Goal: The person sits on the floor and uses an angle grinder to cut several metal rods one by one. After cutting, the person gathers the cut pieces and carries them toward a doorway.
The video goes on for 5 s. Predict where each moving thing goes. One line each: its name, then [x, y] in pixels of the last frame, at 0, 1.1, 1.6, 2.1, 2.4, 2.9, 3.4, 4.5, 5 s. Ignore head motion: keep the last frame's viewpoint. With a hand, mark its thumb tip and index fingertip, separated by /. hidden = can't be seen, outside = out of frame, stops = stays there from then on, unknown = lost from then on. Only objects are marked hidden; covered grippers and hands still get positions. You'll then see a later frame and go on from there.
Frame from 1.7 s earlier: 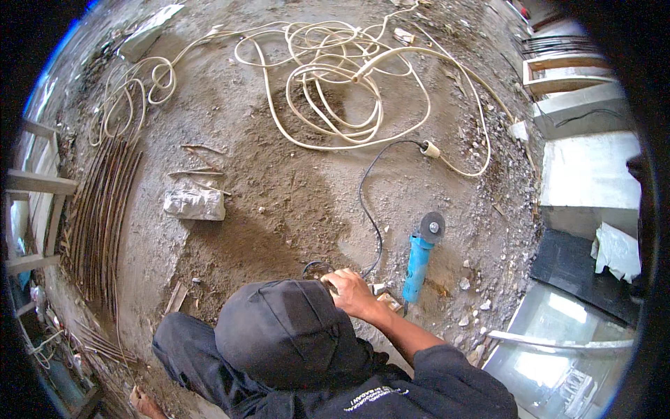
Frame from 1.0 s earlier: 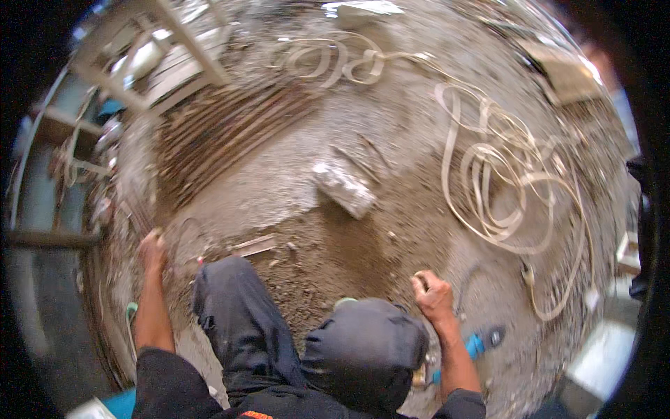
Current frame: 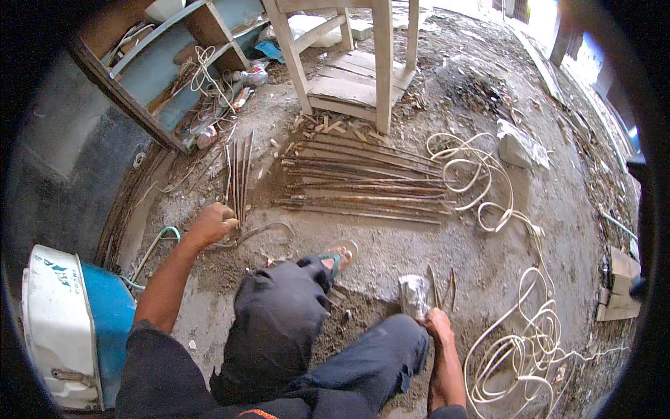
bundle of long rusty metal rods: [361, 183] [361, 184] [361, 193] [357, 205] [363, 208] [362, 211] [349, 217] [335, 221] [335, 222]
left hand: [235, 222]/[231, 217] [361, 159]/[355, 156] [353, 169]/[344, 165] [343, 201]/[332, 193] [333, 222]/[337, 189] [328, 217]/[336, 191] [392, 235]/[395, 244] [401, 257]/[403, 258] [394, 244]/[400, 249]
right hand: [417, 321]/[429, 321] [408, 161]/[421, 155] [405, 179]/[418, 185] [397, 217]/[412, 206] [403, 234]/[410, 202] [421, 233]/[414, 204] [419, 230]/[421, 224] [413, 264]/[420, 260] [410, 266]/[416, 261]

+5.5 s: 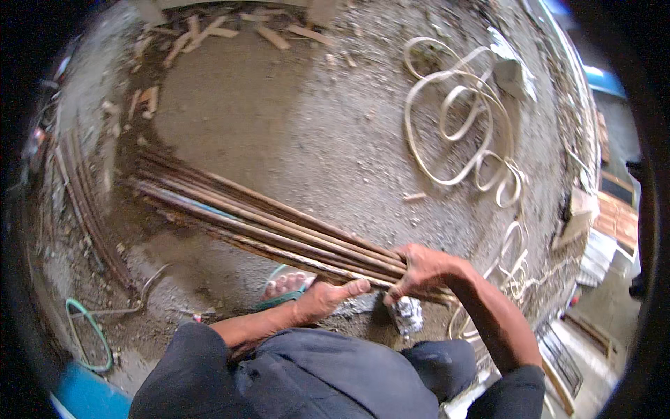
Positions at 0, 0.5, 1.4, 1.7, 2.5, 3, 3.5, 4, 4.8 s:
bundle of long rusty metal rods: [283, 237] [268, 254] [282, 266] [295, 266] [299, 267] [299, 264] [301, 266] [298, 266] [287, 292]
bunch of short metal rod offcuts: [433, 274] [433, 274] [433, 274] [433, 274] [424, 272] [426, 272] [432, 271] [441, 273] [487, 296]
left hand: [368, 285]/[373, 273] [289, 301]/[316, 283] [246, 260]/[269, 237] [250, 251]/[270, 230] [250, 251]/[270, 229] [251, 252]/[272, 229] [251, 253]/[271, 230] [247, 250]/[271, 226] [226, 271]/[257, 251]
right hand: [388, 302]/[383, 277] [389, 332]/[376, 309] [334, 323]/[350, 302] [365, 294]/[377, 273] [411, 286]/[429, 274] [414, 285]/[425, 281] [425, 279]/[427, 280] [435, 268]/[432, 273] [479, 312]/[478, 315]

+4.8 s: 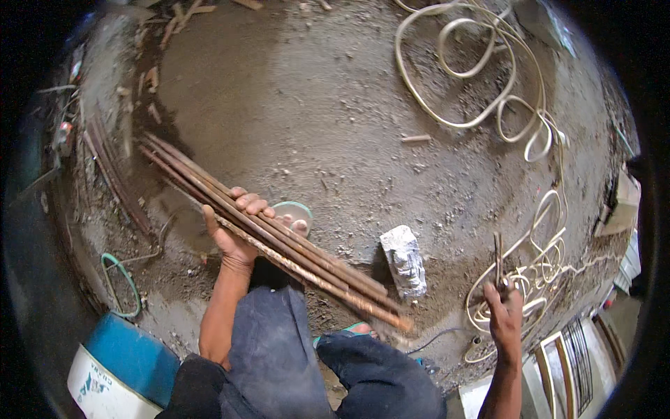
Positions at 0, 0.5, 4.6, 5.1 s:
bundle of long rusty metal rods: [262, 233] [209, 296] hidden hidden
bunch of short metal rod offcuts: [499, 270] hidden [587, 364] [579, 363]
left hand: [203, 211]/[235, 193] [181, 282]/[207, 274] unknown
right hand: [488, 288]/[488, 292] [488, 408]/[484, 411] [582, 368]/[579, 369] [566, 355]/[563, 359]

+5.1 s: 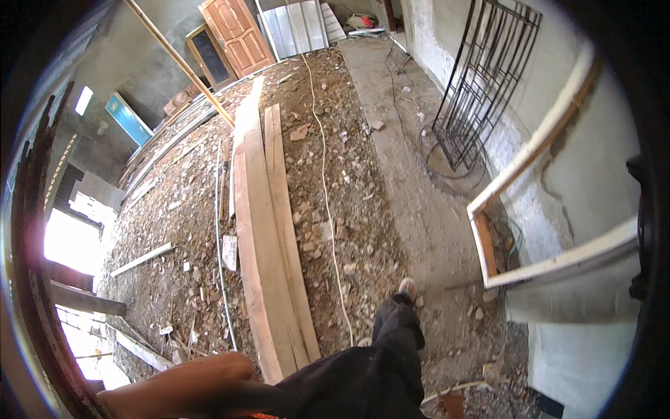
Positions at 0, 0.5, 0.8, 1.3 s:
bundle of long rusty metal rods: [31, 272] [181, 15] [256, 9] outside
bunch of short metal rod offcuts: [475, 309] [495, 209] hidden hidden
right hand: [439, 399]/[442, 405] [497, 213]/[503, 218] [470, 146]/[478, 149] [436, 111]/[444, 115]

